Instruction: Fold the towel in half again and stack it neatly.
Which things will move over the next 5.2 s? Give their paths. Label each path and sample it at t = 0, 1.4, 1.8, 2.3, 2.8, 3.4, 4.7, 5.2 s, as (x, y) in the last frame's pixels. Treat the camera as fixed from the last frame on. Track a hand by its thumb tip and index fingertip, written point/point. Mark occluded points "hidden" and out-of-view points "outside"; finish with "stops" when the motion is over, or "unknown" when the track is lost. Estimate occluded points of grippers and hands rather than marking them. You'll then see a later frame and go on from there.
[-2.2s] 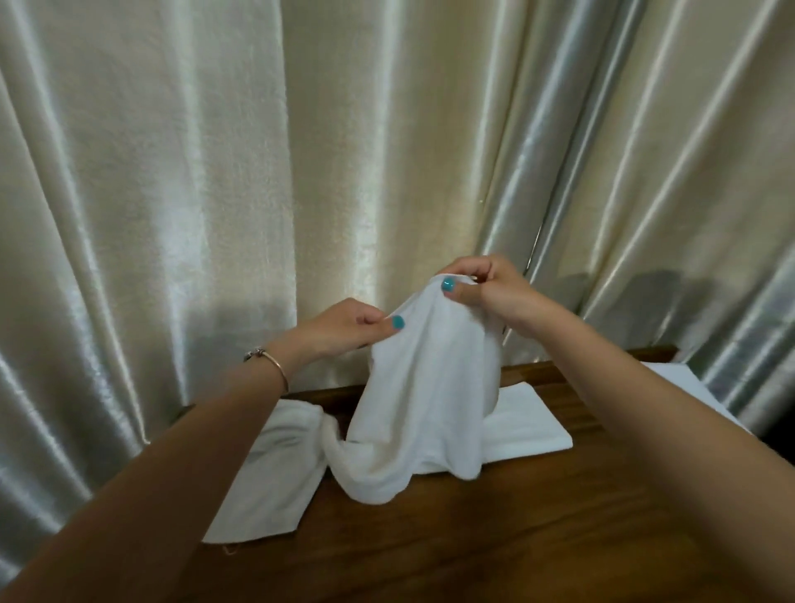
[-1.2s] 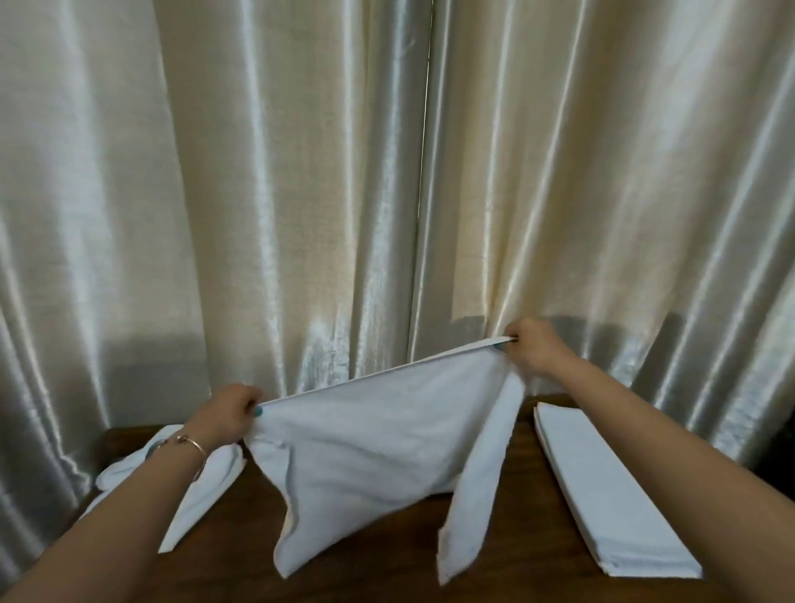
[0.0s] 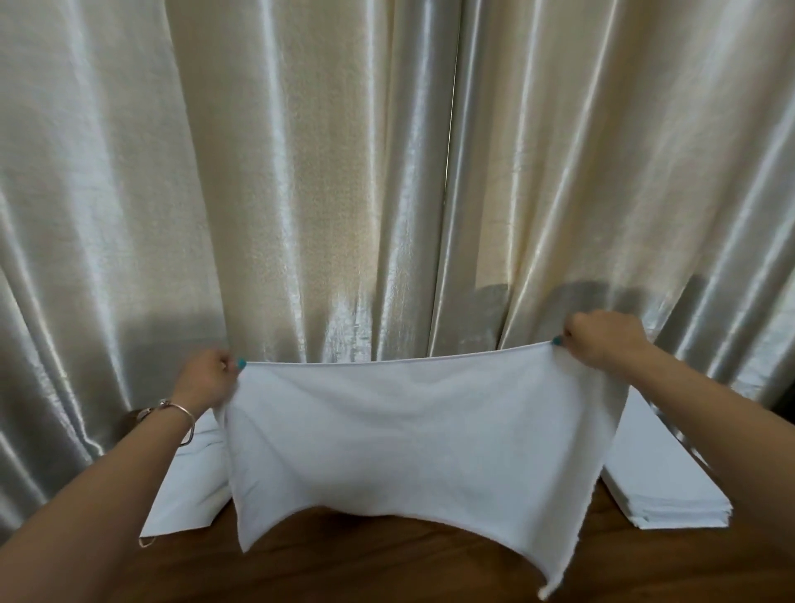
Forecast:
white towel: (416, 441) (421, 452) (426, 459) (431, 462) (419, 466) (364, 435) (392, 411) (400, 411)
left hand: (237, 362)/(232, 379) (402, 346)/(410, 340) (402, 357)/(416, 340) (411, 351)/(423, 341) (397, 343)/(408, 347) (315, 287)/(330, 294) (268, 326)/(266, 352) (292, 353)/(299, 360)
right hand: (557, 331)/(576, 339) (408, 346)/(408, 341) (403, 349)/(411, 342) (406, 351)/(419, 342) (390, 348)/(414, 349) (428, 469)/(474, 442) (493, 330)/(497, 324) (487, 339)/(491, 341)

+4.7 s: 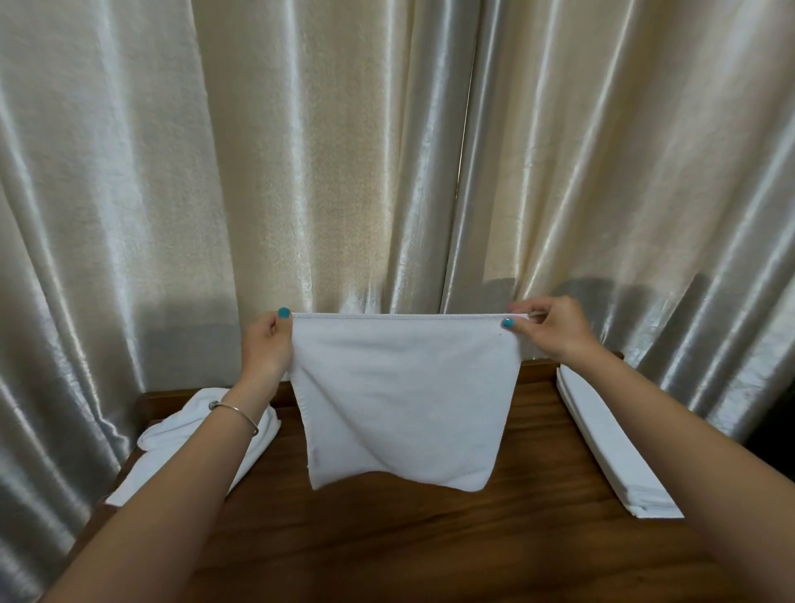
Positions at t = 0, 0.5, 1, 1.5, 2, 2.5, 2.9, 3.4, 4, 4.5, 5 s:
white towel: (404, 395) (410, 397) (408, 417) (441, 515) (445, 554) (441, 543) (443, 537) (438, 538) (434, 536) (445, 570) (451, 592)
left hand: (285, 311)/(284, 336) (306, 339)/(312, 346) (311, 421)/(321, 417) outside/(353, 587) outside (350, 507)/(339, 516) (392, 477)/(378, 490) (359, 454)/(360, 459) (352, 451)/(352, 443) (352, 538)/(354, 518) outside
right hand: (503, 320)/(507, 314) (495, 330)/(500, 332) (512, 422)/(525, 425) (566, 569)/(576, 572) outside (512, 503)/(522, 519) (470, 456)/(485, 434) (473, 448)/(478, 444) (489, 440)/(488, 438) (527, 508)/(520, 502) outside/(545, 600)

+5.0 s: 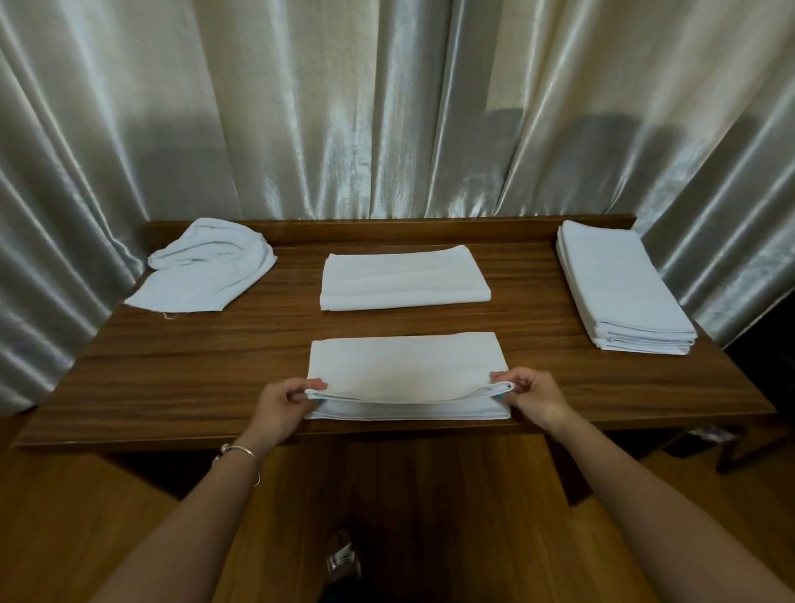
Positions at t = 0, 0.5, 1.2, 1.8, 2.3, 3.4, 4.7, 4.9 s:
white towel: (407, 373) (408, 376) (407, 378) (407, 378) (410, 381) (393, 255) stops
left hand: (318, 404)/(323, 387) (310, 416)/(326, 402) (400, 354)/(398, 329) (391, 371)/(359, 335) (353, 350)/(316, 366) (335, 245)/(325, 223) (402, 257)/(385, 238) (379, 243)/(364, 234)
right hand: (495, 398)/(490, 386) (499, 414)/(490, 405) (402, 358)/(399, 335) (449, 352)/(472, 329) (466, 349)/(497, 363) (462, 236)/(471, 228) (415, 249)/(437, 233) (416, 252)/(437, 234)

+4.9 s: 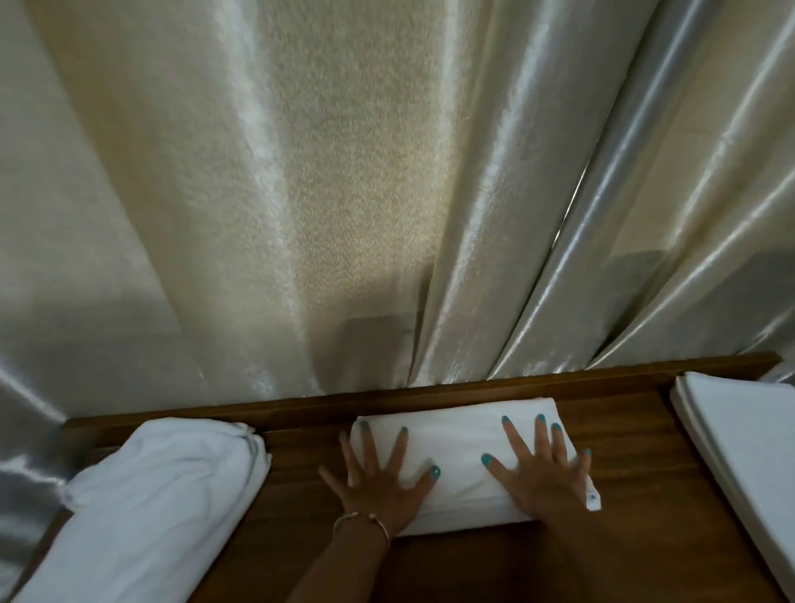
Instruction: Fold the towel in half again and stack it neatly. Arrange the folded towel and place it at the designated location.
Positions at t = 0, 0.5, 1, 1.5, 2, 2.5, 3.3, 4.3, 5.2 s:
white towel: (155, 504) (155, 504) (133, 538) (237, 451) outside outside outside (778, 595) outside
left hand: (436, 466)/(403, 422) (198, 492)/(182, 456) (203, 502)/(210, 484) outside unknown
right hand: (487, 455)/(510, 411) (449, 443)/(450, 402) (319, 503)/(328, 451) (214, 309)/(306, 329) unknown

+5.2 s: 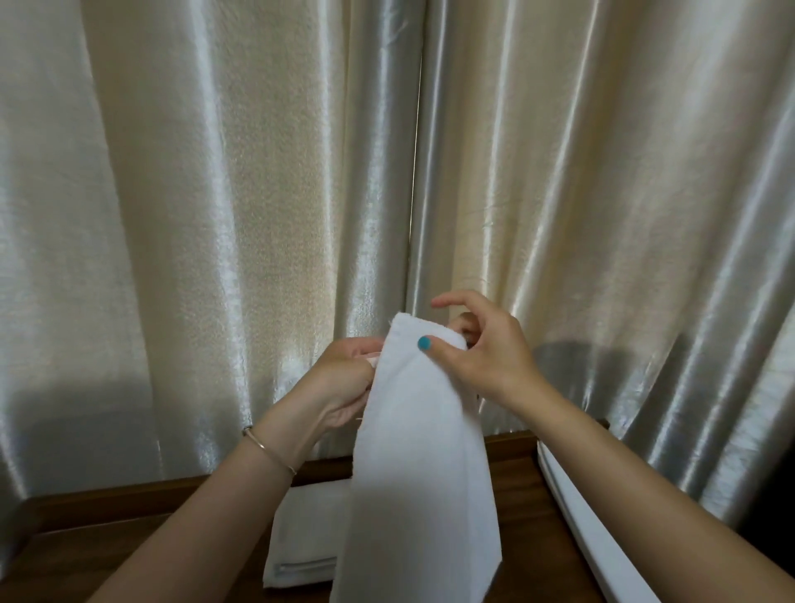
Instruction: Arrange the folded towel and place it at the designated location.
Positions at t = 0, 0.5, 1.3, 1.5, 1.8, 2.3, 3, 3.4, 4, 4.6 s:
white towel: (420, 472) (420, 457) (435, 489) (431, 480) (437, 482) (429, 486) (419, 498) (423, 496) (384, 491) (370, 470)
left hand: (392, 375)/(411, 353) (413, 368)/(413, 328) (421, 380)/(421, 310) (425, 377)/(419, 302) (416, 382)/(419, 306) (412, 381)/(418, 309) (427, 400)/(422, 320) (406, 356)/(414, 315) (364, 368)/(401, 323) (329, 342)/(349, 329)
right hand: (424, 339)/(426, 318) (415, 353)/(417, 342) (410, 359)/(414, 351) (410, 355)/(420, 345) (413, 353)/(422, 345) (413, 351)/(424, 343) (420, 355)/(424, 343) (405, 355)/(428, 327) (413, 410)/(421, 403) (406, 436)/(442, 417)

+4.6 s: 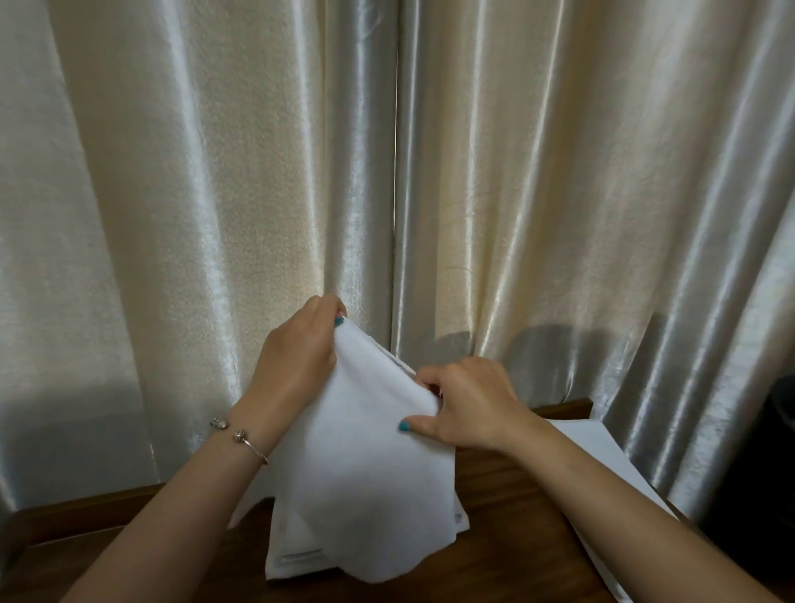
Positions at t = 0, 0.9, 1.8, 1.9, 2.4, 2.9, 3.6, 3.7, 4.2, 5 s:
white towel: (366, 454) (327, 430) (386, 415) (388, 419) (404, 440) (405, 392) (415, 463) (419, 444) (405, 419) (417, 438)
left hand: (319, 333)/(339, 320) (211, 326)/(229, 315) (242, 330)/(272, 331) (246, 333)/(276, 333) (323, 354)/(326, 374) (284, 313)/(298, 300) (303, 357)/(300, 374) (323, 355)/(319, 371) (401, 297)/(409, 298) (404, 313)/(421, 311)
right hand: (399, 419)/(433, 400) (450, 387)/(449, 383) (508, 319)/(498, 314) (508, 323)/(502, 320) (482, 336)/(493, 343) (528, 286)/(531, 288) (499, 346)/(510, 359) (493, 336)/(501, 348) (419, 312)/(417, 300) (411, 328)/(416, 298)

